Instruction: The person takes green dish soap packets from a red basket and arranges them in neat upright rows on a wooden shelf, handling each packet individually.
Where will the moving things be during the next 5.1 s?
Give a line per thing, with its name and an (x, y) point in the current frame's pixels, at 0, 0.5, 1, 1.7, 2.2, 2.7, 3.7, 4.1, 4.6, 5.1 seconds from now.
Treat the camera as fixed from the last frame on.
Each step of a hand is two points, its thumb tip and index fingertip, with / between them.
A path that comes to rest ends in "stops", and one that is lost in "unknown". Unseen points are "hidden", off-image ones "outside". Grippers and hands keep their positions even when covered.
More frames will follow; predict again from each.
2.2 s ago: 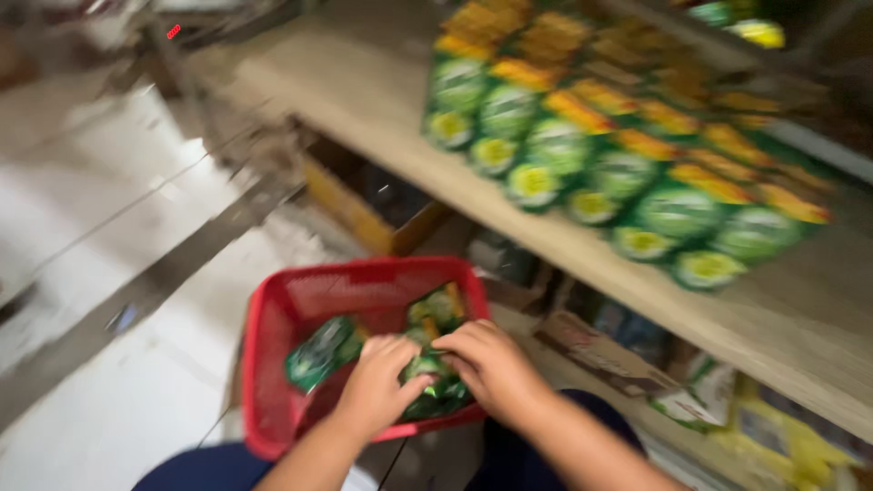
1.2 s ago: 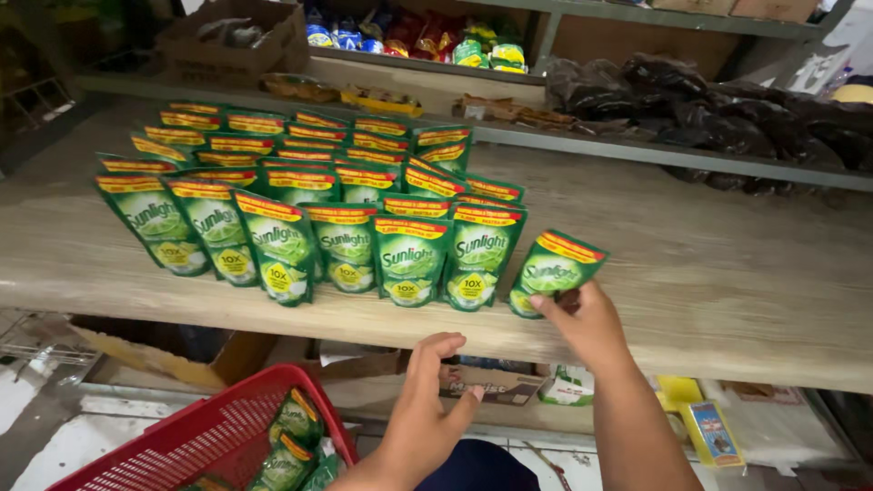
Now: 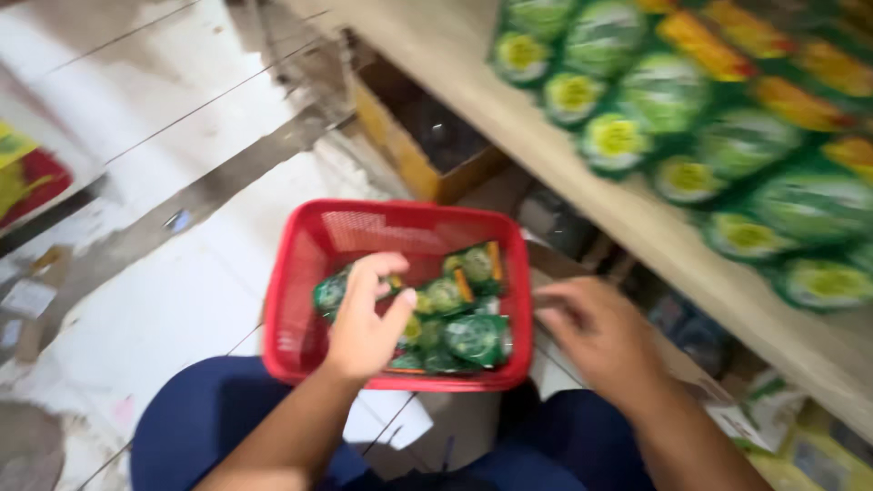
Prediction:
green Sunlight dish soap packet: (475, 338) (467, 341) (501, 326) outside outside outside hidden hidden hidden outside
green Sunlight dish soap packet: (473, 266) (473, 266) (473, 266) (473, 266) (473, 266) (473, 266) (469, 266) (468, 274) (460, 286) (524, 357)
left hand: (415, 298)/(406, 265) (428, 318)/(425, 267) (516, 371)/(519, 344) (529, 352)/(545, 325) (500, 341)/(511, 318) (402, 332)/(397, 283) (435, 327)/(430, 277) (434, 352)/(433, 302) (429, 323)/(421, 259) (519, 395)/(516, 349)
right hand: (557, 318)/(557, 299) (477, 324)/(471, 300) (562, 366)/(555, 316) outside outside outside (486, 264)/(486, 260) (476, 277)/(479, 265) (479, 306)/(450, 288) (538, 376)/(539, 357)

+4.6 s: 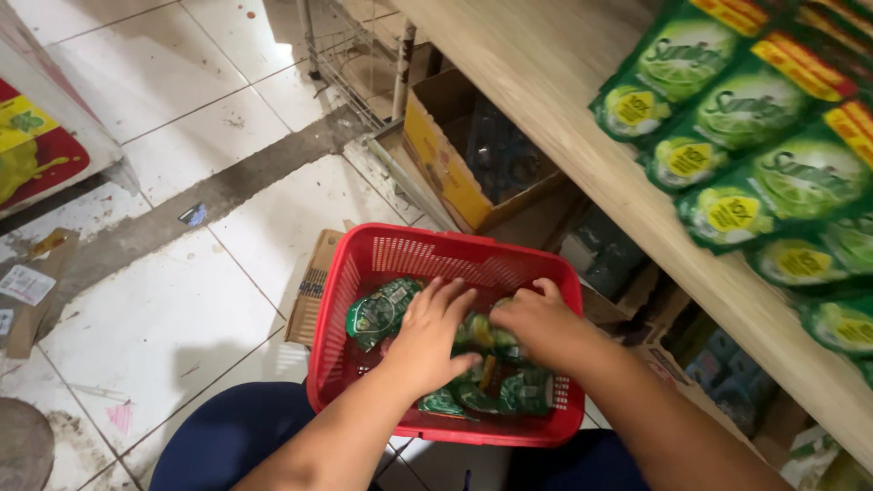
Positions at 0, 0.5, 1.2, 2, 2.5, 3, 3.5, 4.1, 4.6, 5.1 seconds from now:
green Sunlight dish soap packet: (507, 327) (583, 418) outside outside outside stops
green Sunlight dish soap packet: hidden (517, 320) (517, 320) (517, 320) (517, 320) (506, 313) (592, 442) outside outside outside
left hand: (472, 364)/(470, 297) (578, 460)/(572, 407) outside/(737, 444) (593, 451)/(606, 388) (487, 381)/(482, 325) (466, 350)/(456, 308) (550, 471)/(554, 401) outside outside outside
right hand: (524, 349)/(495, 327) (594, 438)/(591, 415) outside outside (748, 417)/(768, 405) (517, 314)/(516, 313) (653, 458)/(651, 434) outside outside outside

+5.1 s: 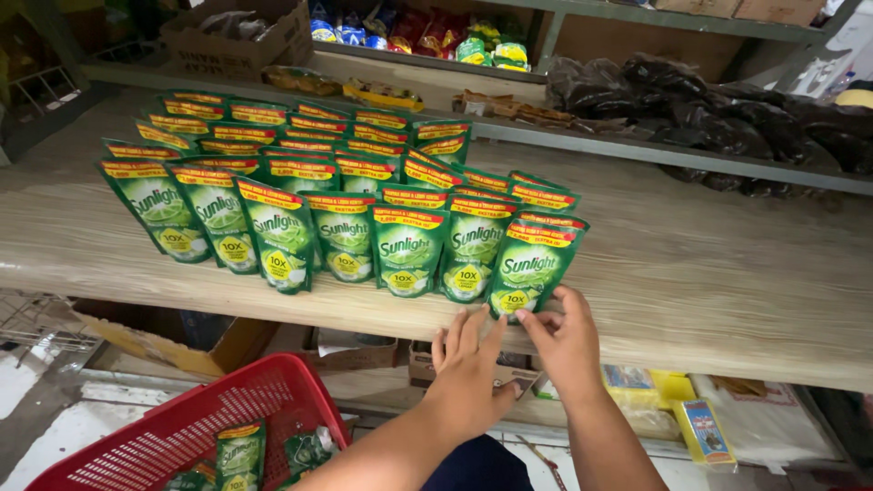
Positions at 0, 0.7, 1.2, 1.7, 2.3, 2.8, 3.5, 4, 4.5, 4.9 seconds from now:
green Sunlight dish soap packet: (552, 221) (552, 221) (552, 221) (552, 221) (552, 221) (552, 221) (552, 221) (552, 221) (572, 222) (576, 223)
green Sunlight dish soap packet: (531, 270) (546, 256) stops
green Sunlight dish soap packet: (240, 457) (240, 457) (240, 457) (222, 460) (294, 434) (457, 291) (462, 292) (472, 261) (473, 260) (481, 267)
left hand: (515, 391)/(500, 318) (340, 479)/(315, 416) outside/(122, 465) (163, 483)/(113, 462) (295, 482)/(266, 439) (445, 377)/(433, 315) (461, 330)/(448, 291) (462, 311)/(450, 270) (464, 308)/(450, 271) (468, 312)/(456, 274)
right hand: (521, 312)/(544, 288) (500, 363)/(517, 350) (278, 470)/(267, 438) (209, 438)/(208, 439) (317, 385)/(310, 380) (492, 270)/(496, 262) (503, 279)/(509, 266) (509, 279)/(523, 264) (523, 283)/(589, 243) (522, 291)/(578, 242)

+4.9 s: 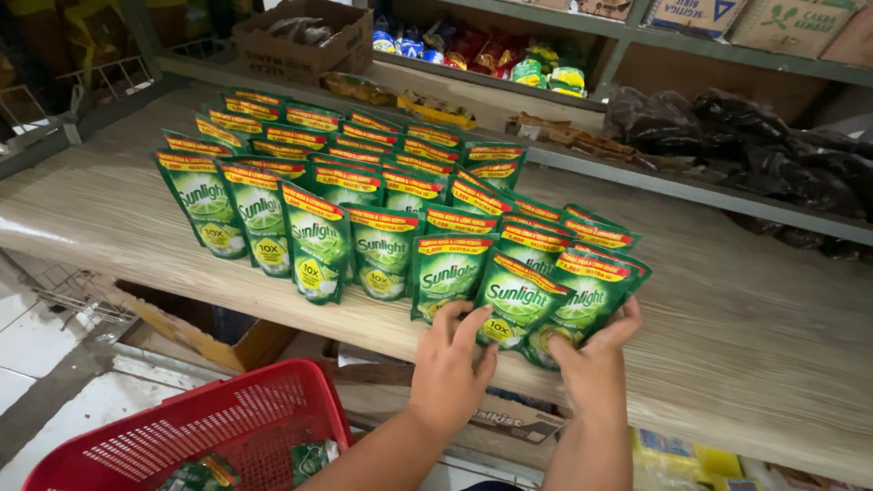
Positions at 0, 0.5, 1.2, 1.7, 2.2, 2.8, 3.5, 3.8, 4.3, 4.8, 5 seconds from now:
green Sunlight dish soap packet: (513, 303) (517, 298) (516, 311) (493, 295) (489, 290) (492, 292) (482, 303) (481, 309) (733, 372) (690, 314) (682, 300)
left hand: (494, 349)/(486, 308) (502, 347)/(489, 298) (497, 355)/(476, 307) (490, 352)/(484, 309) (484, 351)/(491, 305) (485, 354)/(487, 309) (478, 360)/(476, 316) (477, 372)/(477, 328) (498, 440)/(502, 401) (492, 453)/(492, 406) (492, 455)/(493, 407)
right hand: (553, 333)/(621, 288) (550, 325)/(618, 289) (583, 331)/(643, 302) (526, 322)/(537, 323) (521, 327)/(529, 311) (528, 327)/(532, 311) (529, 327)/(539, 311) (524, 327)/(545, 310) (750, 342)/(746, 339) (691, 293)/(683, 293) (679, 281)/(670, 281)

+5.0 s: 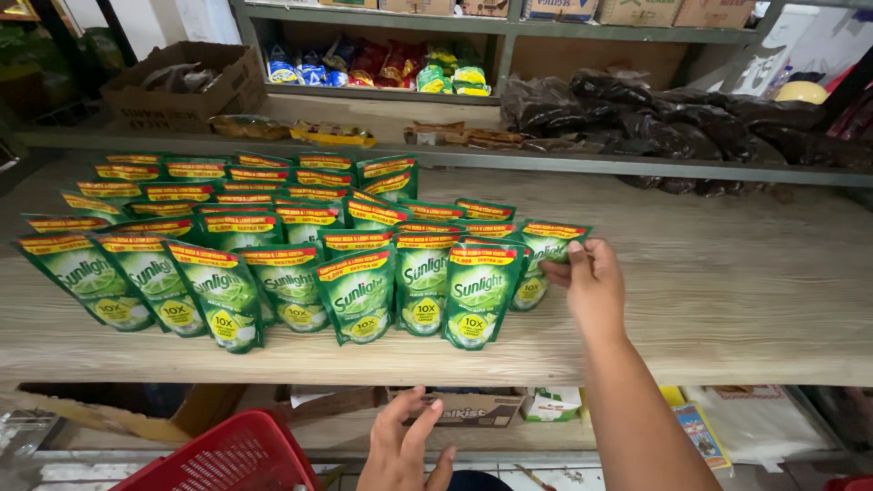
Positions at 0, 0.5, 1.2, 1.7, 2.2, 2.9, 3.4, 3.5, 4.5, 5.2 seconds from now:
green Sunlight dish soap packet: (544, 263) (566, 214) stops
green Sunlight dish soap packet: outside outside outside outside outside (557, 356) (554, 269) (556, 271) hidden hidden
left hand: (447, 449)/(435, 402) (429, 463)/(412, 418) outside outside outside (384, 463)/(398, 454) outside/(341, 473) outside/(331, 480) outside outside
right hand: (576, 243)/(571, 245) (594, 256)/(626, 239) outside outside outside (578, 365)/(572, 351) (571, 271)/(569, 271) (570, 273)/(571, 270) outside outside

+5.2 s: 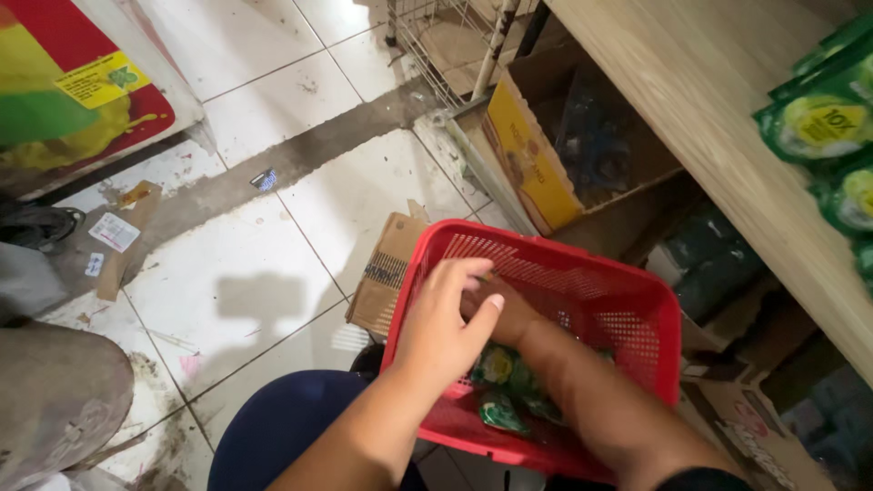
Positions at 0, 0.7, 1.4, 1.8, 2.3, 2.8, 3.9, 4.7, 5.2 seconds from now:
green Sunlight dish soap packet: (475, 289) outside outside outside outside outside outside outside hidden
green Sunlight dish soap packet: (502, 368) (502, 368) (502, 368) (502, 368) (519, 373) (536, 379) outside outside outside
left hand: (496, 304)/(485, 266) outside outside/(697, 454) outside/(700, 460) (628, 476)/(646, 408) (553, 380)/(547, 353) (583, 437)/(593, 374) (556, 413)/(568, 353) (562, 419)/(559, 354)
right hand: (457, 317)/(450, 306) outside outside outside outside (569, 406)/(562, 395) outside outside (613, 372)/(608, 364)

